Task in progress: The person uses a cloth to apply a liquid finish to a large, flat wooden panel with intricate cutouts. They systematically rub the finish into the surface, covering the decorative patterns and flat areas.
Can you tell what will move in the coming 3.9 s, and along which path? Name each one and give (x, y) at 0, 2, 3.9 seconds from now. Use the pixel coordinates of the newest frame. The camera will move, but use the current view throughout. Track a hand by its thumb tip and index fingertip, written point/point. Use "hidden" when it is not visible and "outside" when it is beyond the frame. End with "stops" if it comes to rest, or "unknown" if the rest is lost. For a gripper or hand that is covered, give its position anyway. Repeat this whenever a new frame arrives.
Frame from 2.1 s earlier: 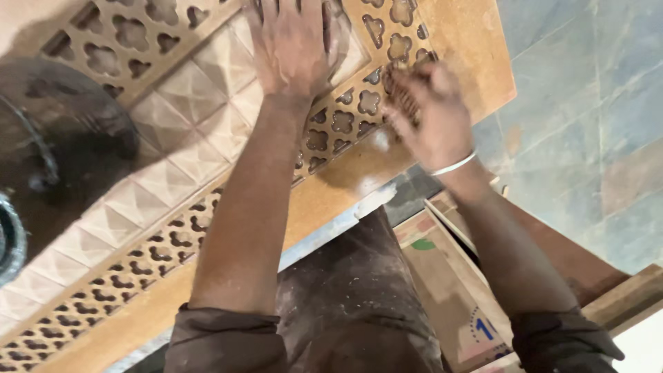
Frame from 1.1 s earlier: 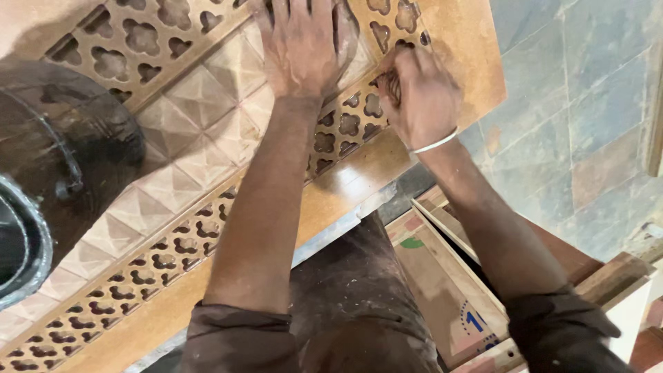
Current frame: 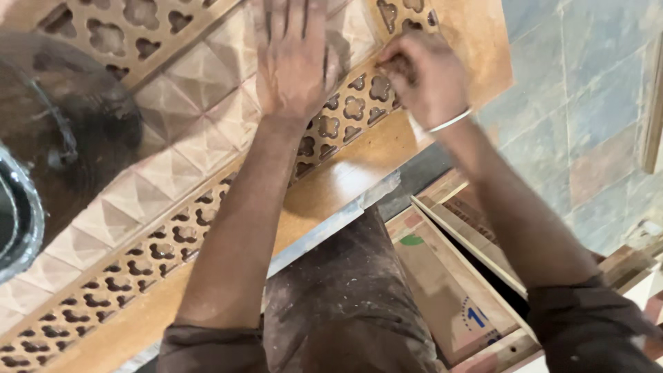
brown striped rag with teal and yellow patches: (402, 66) (410, 69) (367, 101)
dark stained cloth pad: (317, 48) (319, 47) (311, 32)
left hand: (331, 45)/outside (336, 33)/outside (333, 16)/(316, 10)
right hand: (394, 72)/(397, 52) (392, 68)/(397, 43) (377, 114)/(355, 99)

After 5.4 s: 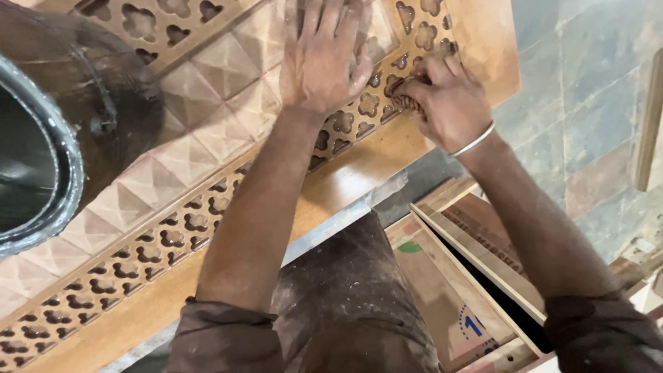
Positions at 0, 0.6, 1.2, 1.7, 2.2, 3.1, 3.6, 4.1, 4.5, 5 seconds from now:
brown striped rag with teal and yellow patches: (410, 97) (415, 88) (413, 86) (431, 59) (477, 52) (434, 107) (424, 111) (420, 115) (418, 114) (416, 108)
dark stained cloth pad: (346, 44) (352, 40) (346, 49) (341, 56) (342, 60) (339, 55) (341, 54) (339, 60) (346, 63) (348, 68)
right hand: (405, 112)/(398, 96) (427, 108)/(405, 96) (431, 95)/(413, 82) (423, 76)/(428, 53) (449, 50)/(450, 24) (435, 129)/(450, 95) (413, 119)/(419, 98) (413, 121)/(408, 104) (414, 110)/(410, 100) (411, 106)/(415, 98)

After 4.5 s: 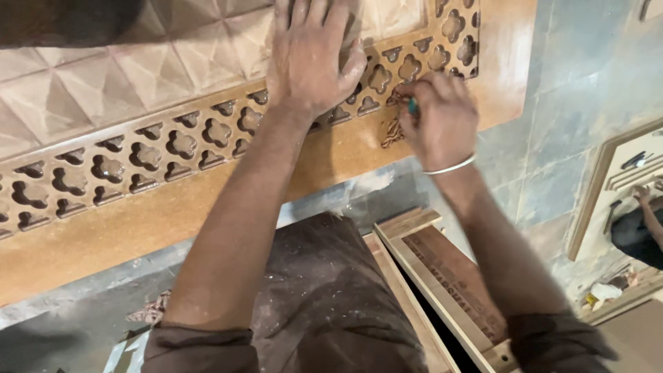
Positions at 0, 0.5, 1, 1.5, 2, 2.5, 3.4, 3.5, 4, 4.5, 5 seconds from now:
brown striped rag with teal and yellow patches: (404, 112) (404, 106) (427, 108) (378, 121) (379, 116) (399, 126) (337, 146) (344, 137) (362, 102) (357, 95) (360, 94)
dark stained cloth pad: (342, 37) (342, 45) (336, 54) (335, 50) (334, 46) (325, 42) (274, 78) stops
left hand: (357, 48)/outside (359, 58)/outside (351, 58)/outside (350, 55)/(340, 6) (348, 50)/outside (340, 51)/(337, 7) (282, 97)/(290, 47) (281, 97)/(291, 47) (280, 95)/(288, 52) stops
right hand: (401, 107)/(400, 95) (398, 103)/(404, 94) (428, 110)/(428, 89) (375, 125)/(379, 105) (368, 110)/(369, 107) (397, 117)/(399, 94) (342, 129)/(341, 126) (339, 131)/(340, 128) (358, 107)/(362, 94) (347, 98)/(352, 87) (364, 111)/(357, 99)

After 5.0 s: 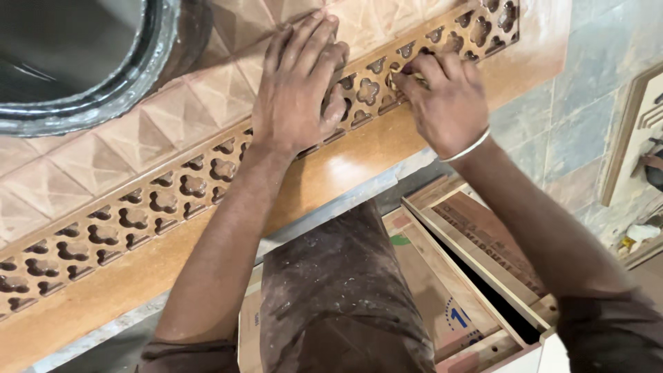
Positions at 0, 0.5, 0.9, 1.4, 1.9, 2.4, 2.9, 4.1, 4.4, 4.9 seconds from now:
brown striped rag with teal and yellow patches: (406, 75) (414, 59) (424, 55) (397, 89) (388, 91) (373, 108) (388, 106) hidden hidden hidden
dark stained cloth pad: (323, 70) (327, 86) (317, 105) (319, 112) (326, 118) (329, 138) (313, 91) (404, 92) (380, 77) (332, 78)
left hand: (333, 89)/(337, 47) (335, 98)/(334, 60) (336, 117)/(321, 76) (344, 119)/(325, 81) (344, 129)/(325, 79) (343, 139)/(331, 92) (328, 106)/(318, 59) (419, 122)/(415, 73) (397, 116)/(387, 78) (358, 110)/(345, 62)
right hand: (411, 92)/(404, 80) (419, 75)/(415, 65) (427, 80)/(420, 74) (397, 105)/(379, 82) (383, 112)/(381, 102) (375, 121)/(369, 101) (379, 126)/(368, 97) (329, 76)/(324, 42) (332, 86)/(329, 57) (343, 98)/(341, 75)

